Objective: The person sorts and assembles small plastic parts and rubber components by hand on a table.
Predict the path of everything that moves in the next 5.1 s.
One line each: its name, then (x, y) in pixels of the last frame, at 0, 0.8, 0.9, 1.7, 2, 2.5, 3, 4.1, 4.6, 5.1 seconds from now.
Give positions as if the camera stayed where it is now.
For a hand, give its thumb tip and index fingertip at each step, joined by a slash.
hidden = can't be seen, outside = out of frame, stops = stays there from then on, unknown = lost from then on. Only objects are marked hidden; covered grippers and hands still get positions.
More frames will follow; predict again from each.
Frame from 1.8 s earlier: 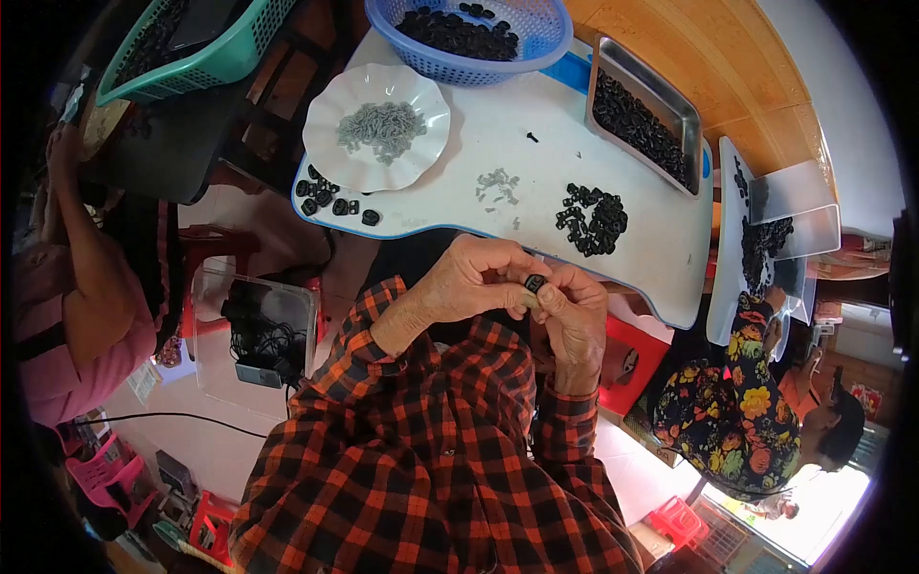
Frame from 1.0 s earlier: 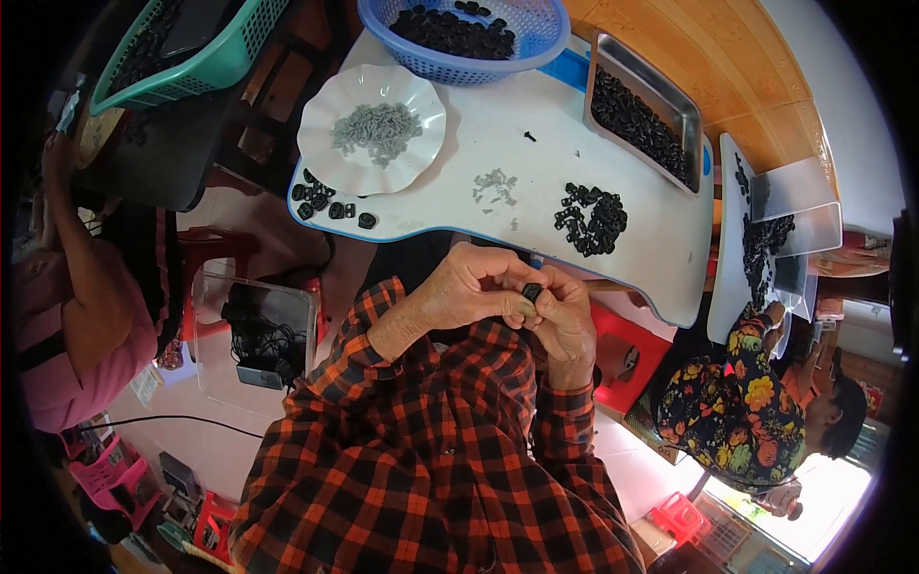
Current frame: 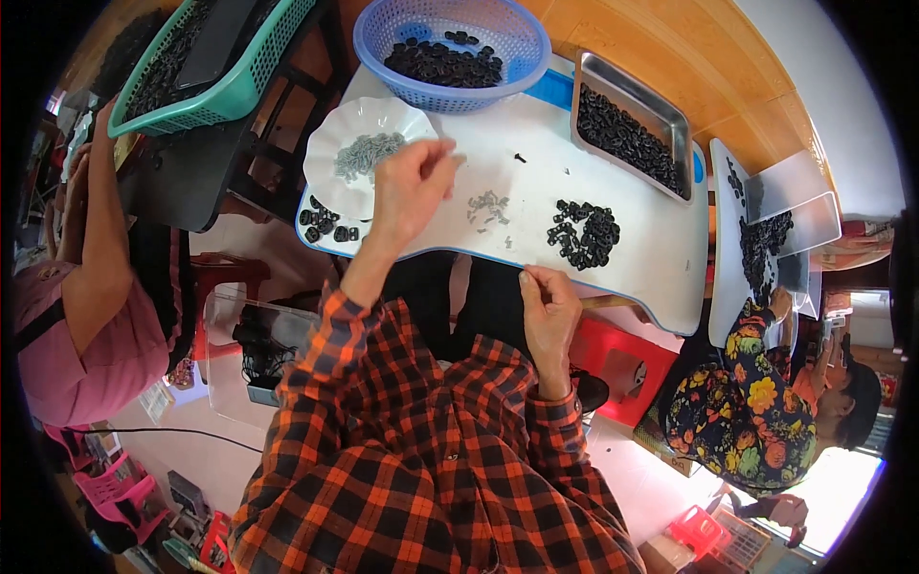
small black plastic insert: hidden hidden hidden hidden hidden hidden hidden (568, 255) (565, 252) (535, 264)
tiny grey rubber piece: hidden (494, 239) (494, 241) (520, 277) (524, 274) hidden hidden hidden hidden (514, 266)
left hand: (456, 158)/(447, 146) (472, 252)/(473, 243) (474, 253)/(476, 243) (515, 276)/(516, 277) (521, 276)/(520, 281) (517, 277)/(519, 279) (516, 276)/(520, 279) (510, 273)/(515, 276) (509, 273)/(515, 276) (505, 265)/(513, 271)
right hand: (526, 277)/(529, 273) (505, 242)/(511, 242) (503, 243)/(508, 243) (533, 280)/(521, 285) (550, 282)/(546, 280) (585, 273)/(591, 267) (584, 261)/(588, 258) (562, 254)/(571, 247) (561, 253)/(569, 250) (541, 267)/(540, 260)

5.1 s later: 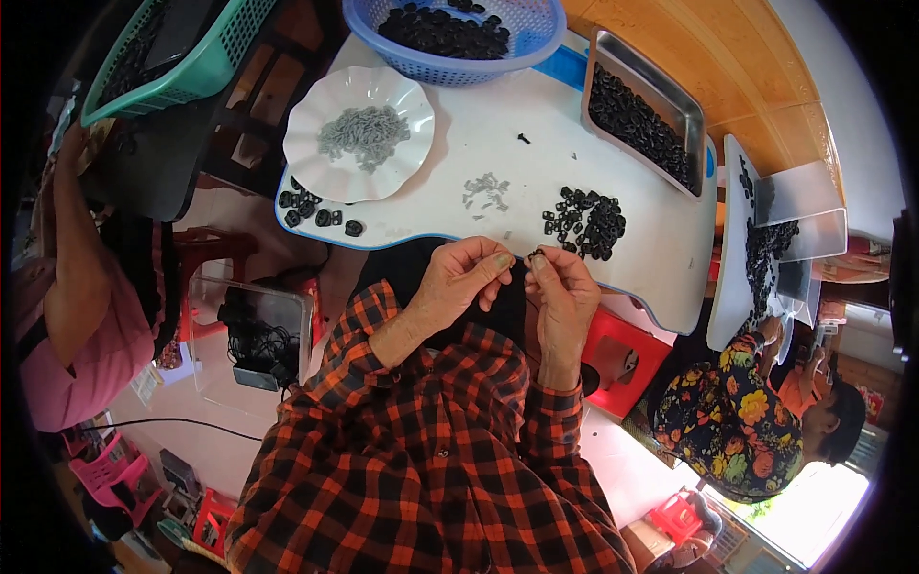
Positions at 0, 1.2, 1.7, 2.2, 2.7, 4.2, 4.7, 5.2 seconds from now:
small black plastic insert: (536, 255) (504, 259) (501, 261) (511, 260) stops
left hand: (503, 256)/(512, 262) (489, 246)/(497, 256) (492, 252)/(495, 262) (496, 256)/(501, 257) (496, 256)/(492, 258) (499, 255)/(496, 257) stops
right hand: (542, 259)/(541, 251) (509, 267)/(513, 257) (506, 270)/(511, 262) (516, 269)/(517, 259) stops

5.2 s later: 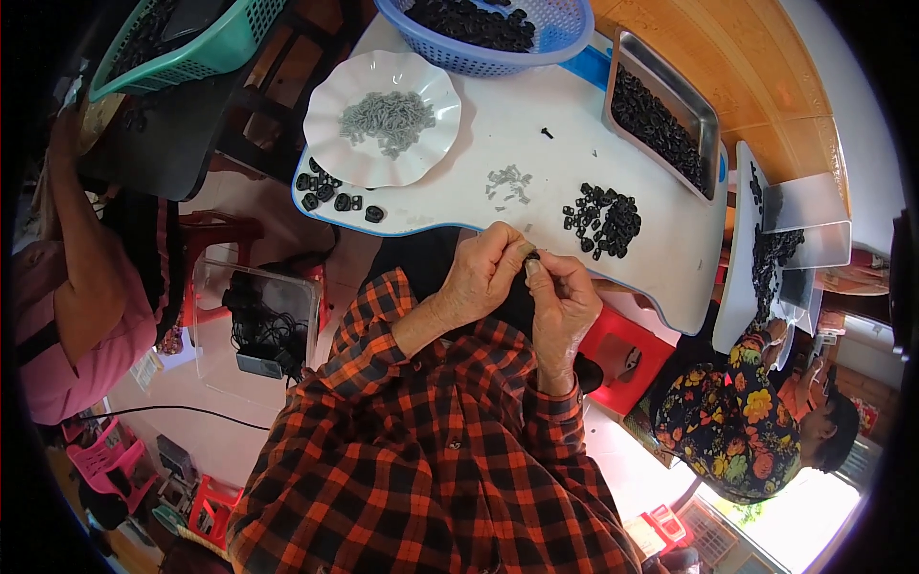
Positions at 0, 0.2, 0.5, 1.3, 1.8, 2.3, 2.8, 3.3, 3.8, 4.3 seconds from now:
small black plastic insert: (533, 257) (534, 254) (532, 255) (551, 270) (575, 276) (591, 281) (586, 280) (591, 275) (590, 262) (587, 258)
left hand: (523, 244)/(520, 250) (520, 244)/(519, 248) (520, 244)/(518, 251) (540, 265)/(536, 264) (563, 257)/(564, 249) (579, 257)/(584, 240) (580, 256)/(586, 242) (581, 242)/(583, 233) (571, 255)/(582, 234) (565, 261)/(575, 241)
right hand: (535, 265)/(539, 257) (537, 264)/(542, 253) (537, 264)/(538, 252) (553, 276)/(548, 273) (582, 285)/(577, 280) (599, 289)/(597, 278) (589, 292)/(595, 277) (592, 285)/(597, 273) (594, 270)/(600, 259) (589, 268)/(597, 255)

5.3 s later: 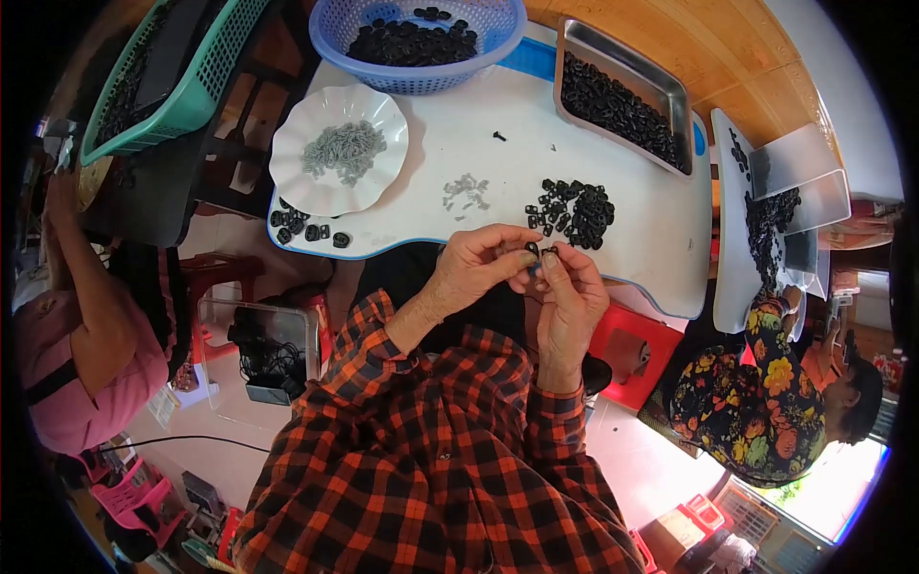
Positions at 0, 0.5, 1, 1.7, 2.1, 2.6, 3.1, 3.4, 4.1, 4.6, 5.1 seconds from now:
small black plastic insert: (549, 251) (544, 253) (543, 247) (539, 248) (531, 252) (530, 257) (529, 255) (526, 257) (520, 260) stops
black plastic buckle frame: (533, 250) (527, 249) (524, 250) (520, 254) (512, 247) (513, 246) (510, 249) (510, 250) (510, 258) stops
left hand: (526, 256)/(536, 241) (522, 254)/(527, 240) (523, 259)/(530, 243) (516, 261)/(527, 244) (508, 252)/(519, 234) (506, 255)/(519, 231) (508, 260)/(520, 234) (510, 263)/(520, 238) (507, 272)/(516, 246) stops
right hand: (553, 259)/(559, 247) (547, 260)/(553, 248) (548, 255)/(553, 242) (542, 256)/(548, 245) (529, 262)/(538, 247) (532, 267)/(536, 250) (529, 266)/(533, 251) (528, 266)/(531, 253) (524, 269)/(527, 257) (523, 271)/(523, 258) (521, 268)/(518, 262)

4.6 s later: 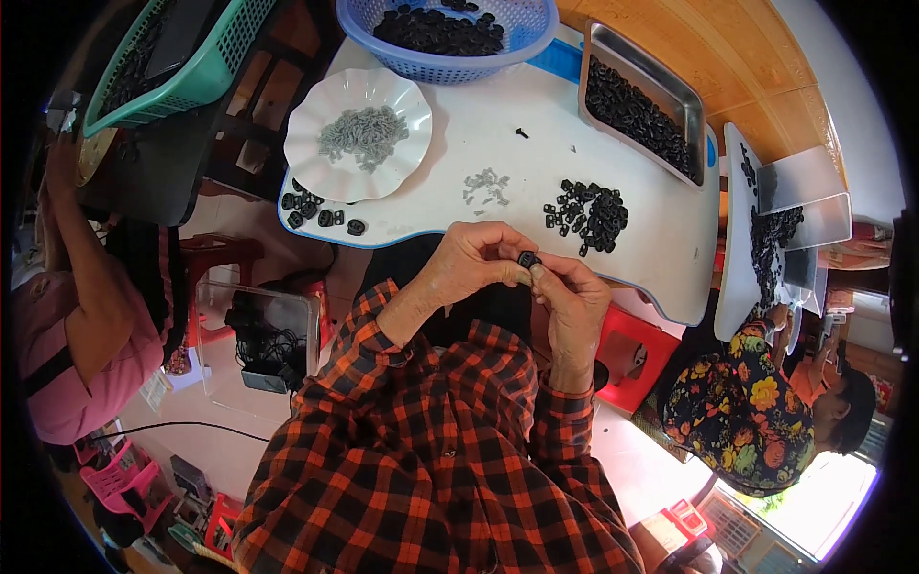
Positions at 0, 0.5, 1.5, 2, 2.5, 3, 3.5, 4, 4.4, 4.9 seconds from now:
small black plastic insert: (533, 261) (530, 260) (524, 268) (514, 276) (506, 287) (510, 285) (507, 276) hidden hidden hidden
black plastic buckle frame: (527, 260) (526, 259) (522, 268) (512, 276) (505, 288) (510, 285) (507, 276) hidden hidden hidden
left hand: (524, 274)/(532, 251) (526, 275)/(533, 250) (518, 281)/(524, 259) (510, 295)/(517, 269) (504, 305)/(507, 283) (505, 306)/(514, 277) (505, 293)/(517, 267) (457, 58)/(450, 39) (449, 103)/(446, 97) (468, 217)/(471, 209)
right hand: (539, 270)/(540, 257) (537, 267)/(534, 261) (532, 272)/(531, 272) (523, 281)/(523, 279) (514, 292)/(520, 292) (518, 285)/(518, 283) (521, 281)/(519, 281) (500, 288)/(500, 289) (508, 276)/(509, 274) (496, 281)/(499, 278)

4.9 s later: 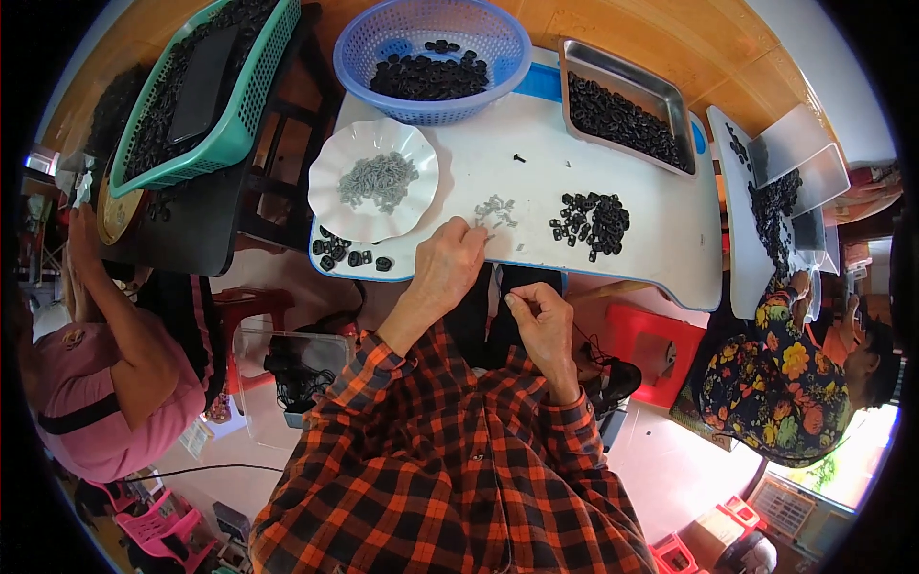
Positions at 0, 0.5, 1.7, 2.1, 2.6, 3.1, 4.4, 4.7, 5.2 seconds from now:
tiny grey rubber piece: hidden hidden hidden hidden hidden (505, 242) (529, 257) (535, 260) (541, 270)
left hand: (480, 243)/(482, 235) (471, 244)/(474, 235) (459, 244)/(458, 228) (465, 245)/(462, 232) (465, 246)/(463, 231) (492, 243)/(495, 234) (496, 242)/(494, 237) (498, 242)/(502, 234) (530, 268)/(529, 266)
right hand: (514, 298)/(517, 295) (509, 300)/(512, 297) (498, 245)/(503, 243) (509, 240)/(513, 235) (512, 235)/(513, 229) (511, 247)/(515, 239) (532, 258)/(531, 259) (538, 260)/(531, 264) (544, 272)/(529, 279)

